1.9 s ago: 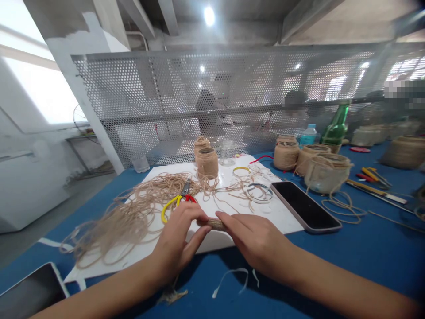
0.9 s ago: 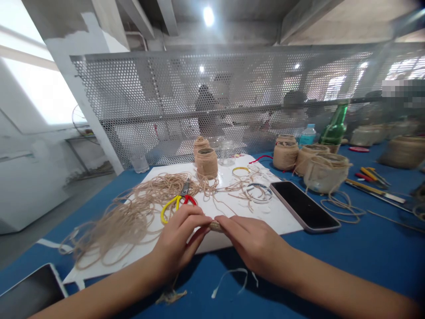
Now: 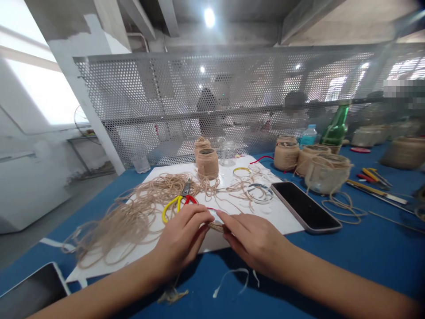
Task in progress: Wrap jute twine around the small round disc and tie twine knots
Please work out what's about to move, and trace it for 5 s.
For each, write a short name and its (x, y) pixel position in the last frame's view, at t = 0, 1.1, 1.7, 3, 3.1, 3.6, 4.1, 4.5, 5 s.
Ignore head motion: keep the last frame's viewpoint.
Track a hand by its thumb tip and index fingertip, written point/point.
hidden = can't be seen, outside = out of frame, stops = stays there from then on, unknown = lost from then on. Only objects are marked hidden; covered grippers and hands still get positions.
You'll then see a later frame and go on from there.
small round jute-wrapped disc: (216, 224) (219, 226) (216, 227) (216, 229) (216, 228) (217, 229) (218, 227) (220, 230) (219, 241)
left hand: (203, 227)/(214, 219) (204, 231)/(214, 226) (202, 238)/(211, 236) (197, 238)/(205, 232) (197, 236)/(205, 230) (197, 231)/(203, 224) (201, 222)/(204, 217) (210, 219)/(210, 218) (212, 231)/(217, 230)
right hand: (229, 236)/(217, 216) (229, 233)/(219, 215) (235, 240)/(226, 234) (239, 241)/(230, 230) (239, 239)/(230, 229) (243, 231)/(230, 226) (237, 229)/(229, 218) (233, 219)/(228, 220) (226, 234)/(219, 231)

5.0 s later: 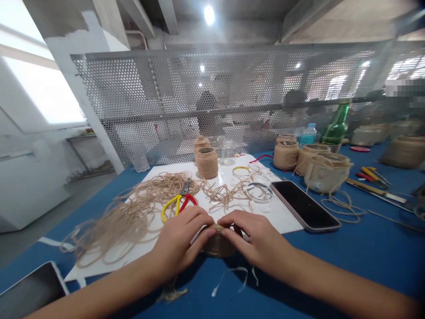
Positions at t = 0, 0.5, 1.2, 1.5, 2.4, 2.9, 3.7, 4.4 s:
small round jute-wrapped disc: (218, 240) (217, 231) (216, 225) (218, 227) (214, 223) (214, 226) (218, 227) (223, 233)
long jute twine strand: (225, 195) (227, 194) (230, 195) (229, 195) (232, 197) (234, 198) (234, 197) (231, 199)
left hand: (211, 231)/(215, 229) (200, 227)/(206, 226) (197, 222)/(203, 226) (204, 227)/(210, 227) (198, 222)/(204, 220) (197, 225)/(206, 223) (201, 229)/(211, 218) (197, 239)/(212, 234)
right hand: (225, 233)/(218, 231) (231, 238)/(220, 224) (237, 233)/(226, 216) (235, 230)/(220, 218) (235, 234)/(223, 218) (241, 239)/(228, 221) (240, 237)/(228, 227) (238, 244)/(230, 220)

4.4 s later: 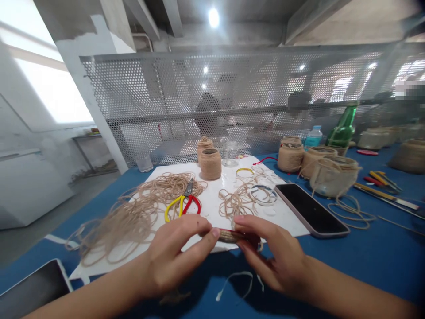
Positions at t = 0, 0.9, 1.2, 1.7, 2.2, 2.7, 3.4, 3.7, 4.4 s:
small round jute-wrapped disc: (231, 237) (223, 227) (224, 230) (224, 235) (224, 226) (224, 234) (220, 219) (221, 219) (224, 228)
long jute twine strand: (238, 202) (241, 201) (242, 201) (243, 202) (246, 199) stops
left hand: (204, 242)/(220, 238) (210, 235)/(216, 227) (209, 236)/(219, 228) (213, 239)/(221, 226) (208, 230)/(213, 230) (217, 244)/(224, 232) (212, 235)/(216, 230) (212, 235)/(216, 231) (212, 239)/(218, 237)
right hand: (245, 248)/(238, 224) (239, 238)/(229, 226) (240, 237)/(230, 230) (239, 244)/(228, 237) (241, 236)/(228, 225) (243, 243)/(227, 238) (241, 228)/(229, 228) (241, 227)/(233, 229) (239, 232)/(240, 237)

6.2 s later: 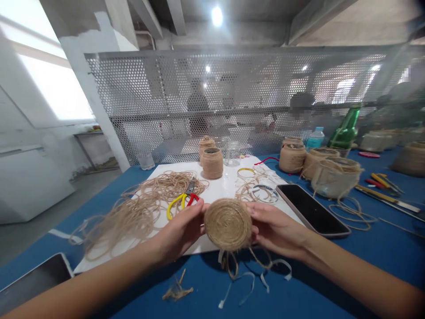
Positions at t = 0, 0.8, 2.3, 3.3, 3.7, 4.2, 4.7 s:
small round jute-wrapped disc: (228, 224) (234, 210) (227, 226) (225, 234) stops
long jute twine strand: (249, 195) (245, 232) (248, 201) (248, 199) (248, 198) stops
right hand: (246, 211)/(247, 219) (243, 208)/(245, 216) (236, 240)/(239, 237) (236, 238)/(235, 236) (236, 232)/(235, 231) (236, 234)/(229, 225) (241, 232)/(228, 225)

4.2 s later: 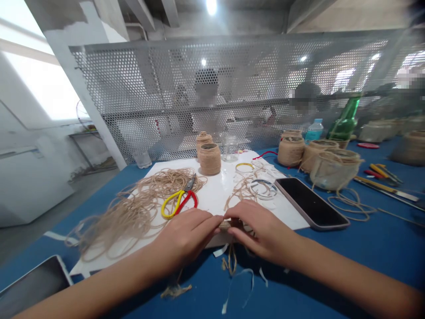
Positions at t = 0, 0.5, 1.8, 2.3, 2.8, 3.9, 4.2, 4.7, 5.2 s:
small round jute-wrapped disc: (222, 231) (223, 232) (226, 228) (227, 230) (224, 224) (210, 198) (209, 197) (208, 197) (170, 166)
long jute twine strand: (244, 193) (246, 191) (247, 211) (246, 214) (247, 225) (250, 212) (254, 208) (259, 197) (255, 197)
left hand: (213, 233)/(223, 221) (215, 230)/(224, 225) (213, 236)/(224, 227) (218, 238)/(228, 228) (215, 230)/(224, 228) (198, 208)/(205, 203) (196, 207)/(203, 202) (194, 207)/(201, 201) (159, 172)/(162, 165)
right hand: (232, 231)/(225, 222) (237, 229)/(224, 222) (237, 226)/(235, 233) (236, 231)/(237, 238) (238, 230)/(231, 235) (253, 187)/(252, 192) (266, 174)/(269, 178) (297, 156)/(294, 155) unknown

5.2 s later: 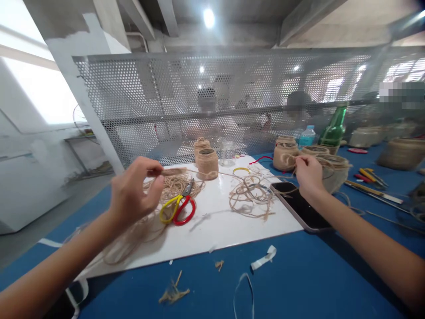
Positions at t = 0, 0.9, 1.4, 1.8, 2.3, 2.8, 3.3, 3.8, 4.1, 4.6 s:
small round jute-wrapped disc: (171, 172) (157, 161) (162, 166) (190, 187) (197, 200) (202, 210) (204, 211) (208, 213) (210, 213) (213, 212)
long jute twine strand: (251, 201) (238, 201) (254, 200) (239, 214) (239, 214) (241, 227) (241, 227) (243, 228) (245, 228) (247, 228)
left hand: (160, 178)/(163, 172) (147, 167)/(148, 161) (155, 171)/(156, 166) (178, 195)/(182, 191) (186, 206)/(191, 202) (189, 211)/(195, 209) (190, 211)/(199, 208) (192, 209)/(203, 205) (193, 209)/(203, 209) (195, 210)/(203, 209)

